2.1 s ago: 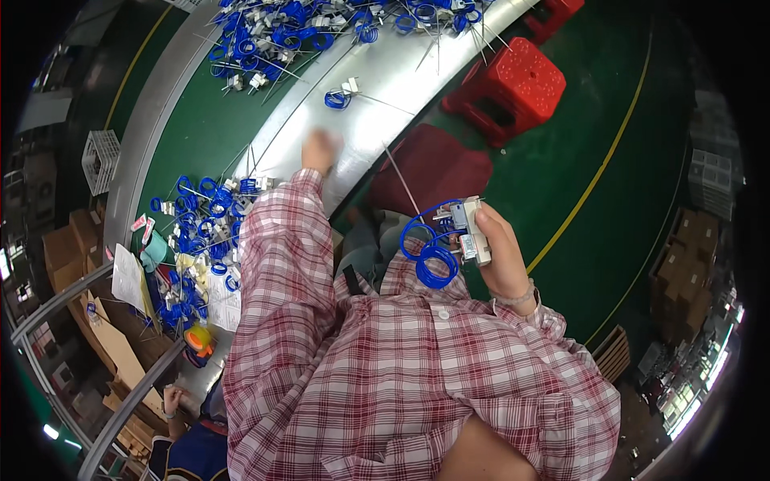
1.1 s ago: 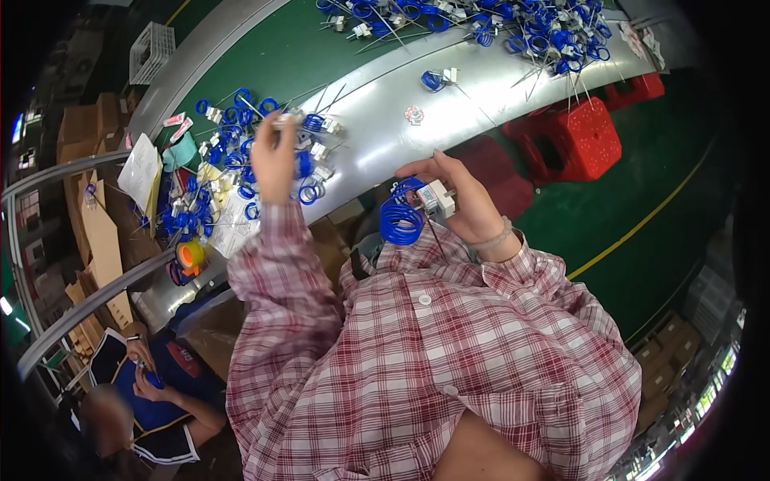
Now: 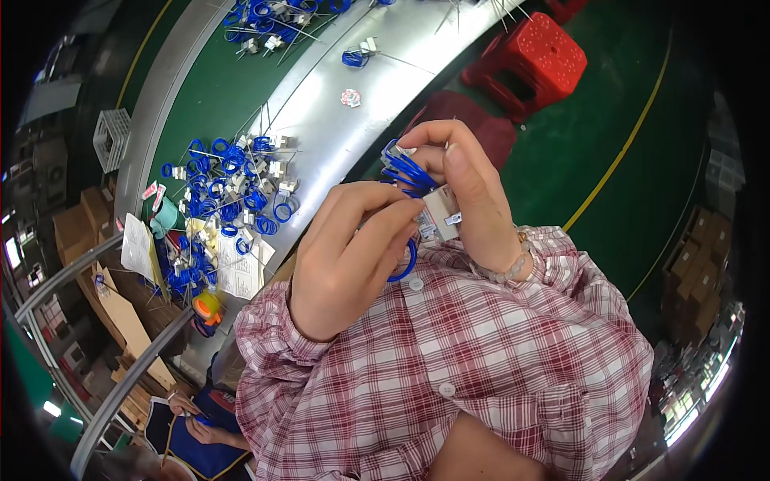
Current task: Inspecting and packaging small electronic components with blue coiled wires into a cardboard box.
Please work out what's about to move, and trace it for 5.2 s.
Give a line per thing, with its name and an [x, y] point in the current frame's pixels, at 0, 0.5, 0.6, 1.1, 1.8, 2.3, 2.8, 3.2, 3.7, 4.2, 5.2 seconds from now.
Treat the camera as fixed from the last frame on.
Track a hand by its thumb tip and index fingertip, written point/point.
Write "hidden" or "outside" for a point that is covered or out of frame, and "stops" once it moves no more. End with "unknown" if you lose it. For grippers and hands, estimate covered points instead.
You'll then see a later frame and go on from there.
white thermostat with blue coil: [431, 228] [443, 246] [439, 251] [432, 252] [454, 212] [486, 185] [405, 142] [220, 198] hidden hidden hidden
white thermostat with blue coil: [405, 168] [422, 191] [420, 193] [411, 192] [458, 162] [482, 147] [399, 116] [257, 135] [329, 128] [358, 139] [445, 138]
left hand: [401, 228]/[411, 202] [415, 246]/[423, 230] [415, 250]/[421, 234] [403, 234]/[413, 221] [326, 93]/[325, 93] [349, 96]/[346, 96] [417, 161]/[391, 94] [230, 196]/[208, 195] [308, 170]/[266, 109] [374, 177]/[389, 173] [424, 201]/[429, 170]
right hand: [456, 146]/[411, 145] [464, 168]/[429, 160] [455, 174]/[424, 168] [436, 181]/[410, 170] [489, 148]/[467, 143] [529, 129]/[502, 129] [419, 88]/[401, 92] [274, 103]/[262, 102] [365, 60]/[338, 66] [428, 82]/[376, 81] [493, 150]/[481, 49]

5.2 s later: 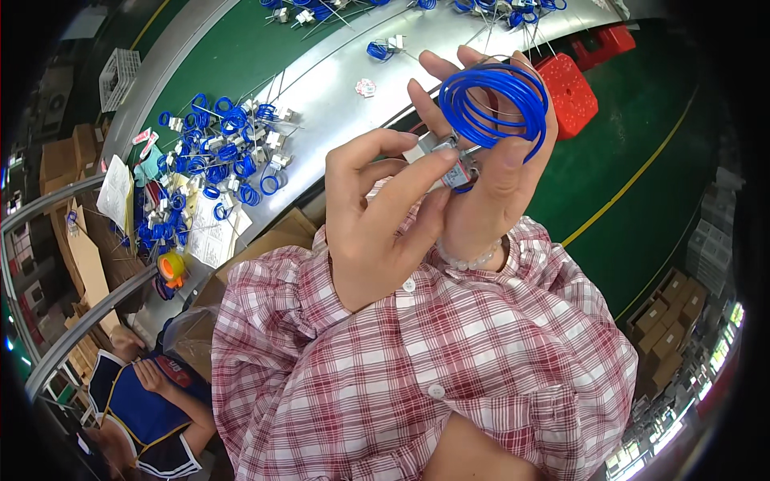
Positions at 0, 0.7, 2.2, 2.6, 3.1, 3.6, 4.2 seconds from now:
white thermostat with blue coil: [472, 126] [530, 134] [564, 204] [565, 191] [361, 88] [230, 96] hidden
clear plastic box liner: [192, 331] [192, 331] [192, 331] [192, 331] [192, 331] [254, 326] [259, 349]
left hand: [431, 187]/[448, 153] [471, 184]/[494, 158] [361, 82]/[358, 80] [372, 84]/[358, 76] [302, 227]/[288, 220] [256, 312]/[247, 311] [256, 255]/[254, 247]
right hand: [522, 141]/[523, 58] [587, 169]/[573, 95] [603, 207]/[586, 182] [604, 193]/[588, 169] [347, 78]/[340, 79] [221, 88]/[222, 98] [238, 318]/[231, 321]

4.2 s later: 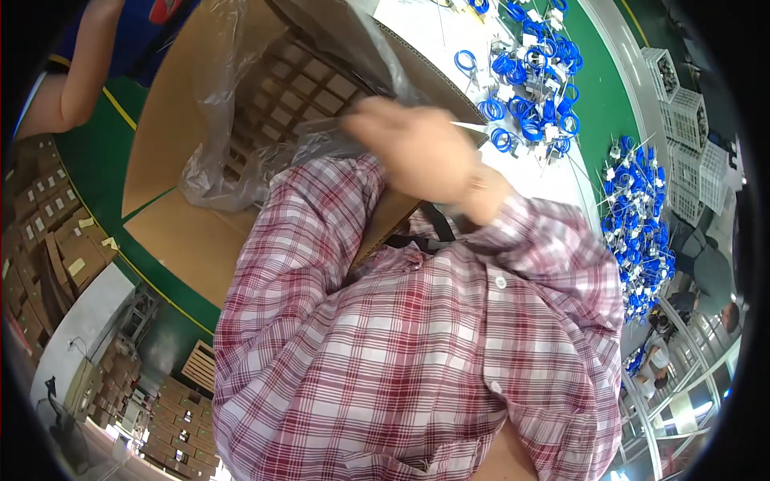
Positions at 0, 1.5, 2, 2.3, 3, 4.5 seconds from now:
white thermostat with blue coil: hidden [567, 273] [592, 355] [592, 367] [589, 367] [597, 332]
clear plastic box liner: [283, 138] [473, 174] stops
left hand: [431, 121]/[434, 113] [524, 309]/[548, 322] [587, 339]/[608, 353] [587, 350]/[607, 363] [588, 355]/[603, 359] [602, 321]/[612, 319]
right hand: [395, 140]/[381, 122] [616, 250]/[564, 192] [597, 365]/[623, 332] [595, 383]/[620, 347] [593, 380]/[617, 346] [609, 342]/[618, 313]

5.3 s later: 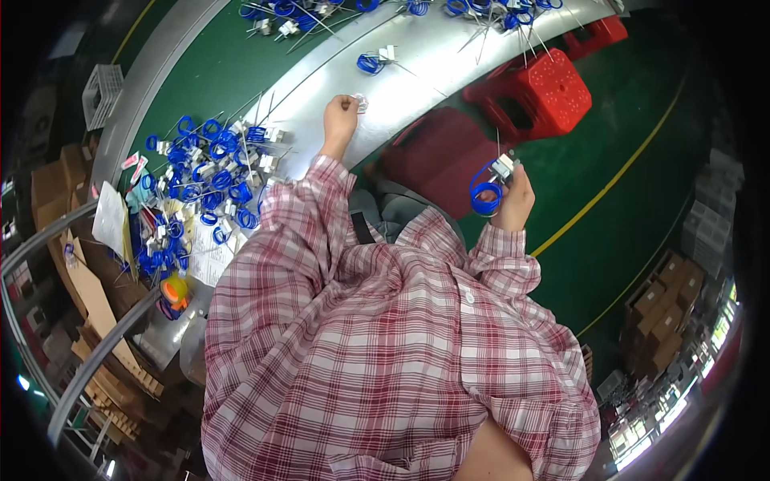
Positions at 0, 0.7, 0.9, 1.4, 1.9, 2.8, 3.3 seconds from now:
white thermostat with blue coil: [494, 184] [321, 118] [222, 142] [199, 170] hidden hidden hidden
clear plastic box liner: [222, 377] [222, 377] [222, 377] [272, 333] [284, 371] [279, 362] [295, 363]
left hand: [361, 102]/[354, 103] [282, 229]/[284, 229] [261, 360]/[259, 357] [271, 313]/[265, 322] [297, 323]/[280, 314] [336, 313]/[326, 303] [390, 415]/[391, 423]
right hand: [518, 165]/[501, 162] [335, 89]/[323, 91] [217, 124]/[218, 129] [191, 167]/[197, 165] [172, 270]/[156, 246] [164, 319]/[162, 312] [160, 270]/[158, 261]

